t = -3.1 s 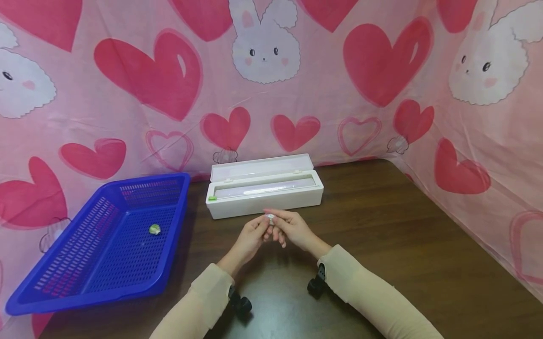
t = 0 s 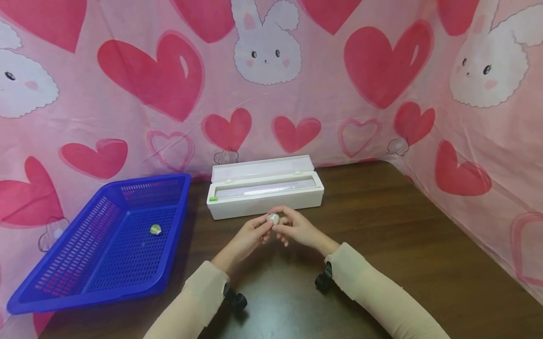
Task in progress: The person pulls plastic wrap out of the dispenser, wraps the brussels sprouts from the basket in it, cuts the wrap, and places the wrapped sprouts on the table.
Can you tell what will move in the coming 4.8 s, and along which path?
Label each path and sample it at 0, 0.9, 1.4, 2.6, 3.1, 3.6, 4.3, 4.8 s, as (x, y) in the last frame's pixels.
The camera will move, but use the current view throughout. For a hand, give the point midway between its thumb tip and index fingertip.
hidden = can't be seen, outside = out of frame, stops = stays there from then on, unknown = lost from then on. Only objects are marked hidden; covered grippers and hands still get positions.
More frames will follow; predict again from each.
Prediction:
plastic-wrapped brussels sprout: (274, 218) (283, 210) (297, 205) (320, 210) (325, 212) (326, 216) stops
left hand: (275, 223) (259, 204) (249, 196) (240, 193) (229, 191) (229, 191) (225, 188) (218, 186)
right hand: (270, 222) (281, 212) (294, 207) (318, 211) (324, 215) (326, 220) (330, 211) (325, 190)

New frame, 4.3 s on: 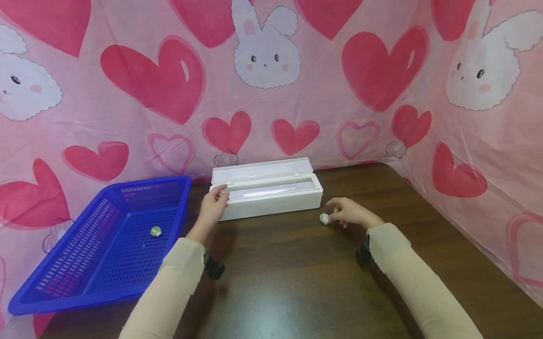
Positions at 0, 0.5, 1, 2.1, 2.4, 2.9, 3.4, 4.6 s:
left hand: (225, 189) (218, 187) (215, 195) (217, 194) (216, 190) (215, 184) (212, 180) (206, 177)
right hand: (329, 213) (323, 192) (313, 184) (311, 183) (313, 182) (315, 176) (317, 172) (321, 167)

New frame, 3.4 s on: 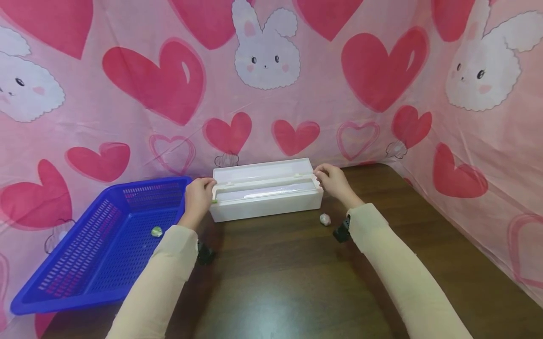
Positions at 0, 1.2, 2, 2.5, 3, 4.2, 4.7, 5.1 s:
clear plastic wrap sheet: (266, 187) (265, 185) (267, 187) (268, 201) (270, 223) (271, 233) stops
left hand: (212, 181) (207, 178) (208, 186) (216, 213) (216, 247) (222, 272) stops
right hand: (317, 173) (321, 168) (328, 169) (333, 185) (338, 215) (331, 247) (328, 249) (328, 252)

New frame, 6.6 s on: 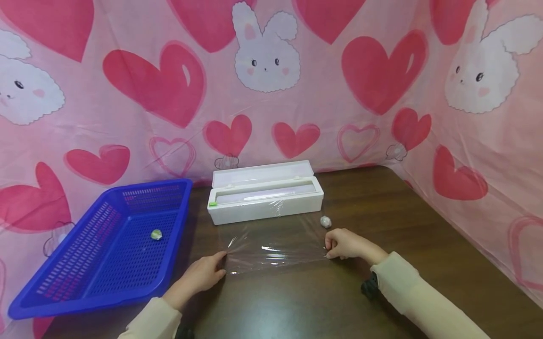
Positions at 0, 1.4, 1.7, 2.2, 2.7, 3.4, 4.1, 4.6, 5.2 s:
left hand: (224, 266) (224, 265) (224, 266) (226, 245) (175, 182) (147, 171) (151, 202) (152, 220) (151, 236)

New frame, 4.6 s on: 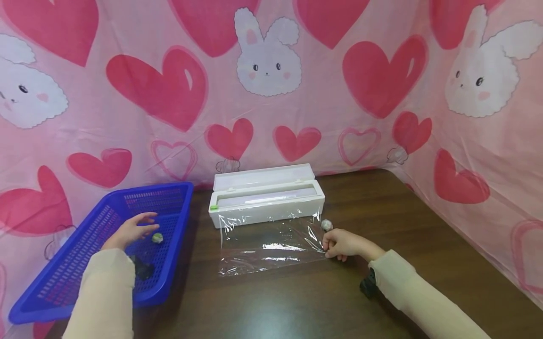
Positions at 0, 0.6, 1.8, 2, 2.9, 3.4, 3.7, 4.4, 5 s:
bare green brussels sprout: (158, 238) (157, 239) (160, 207) (169, 196) (213, 185) (238, 192) (253, 201) (276, 234) (278, 247)
left hand: (153, 223) (152, 240) (157, 207) (165, 195) (210, 183) (234, 190) (251, 200) (275, 234) (278, 247)

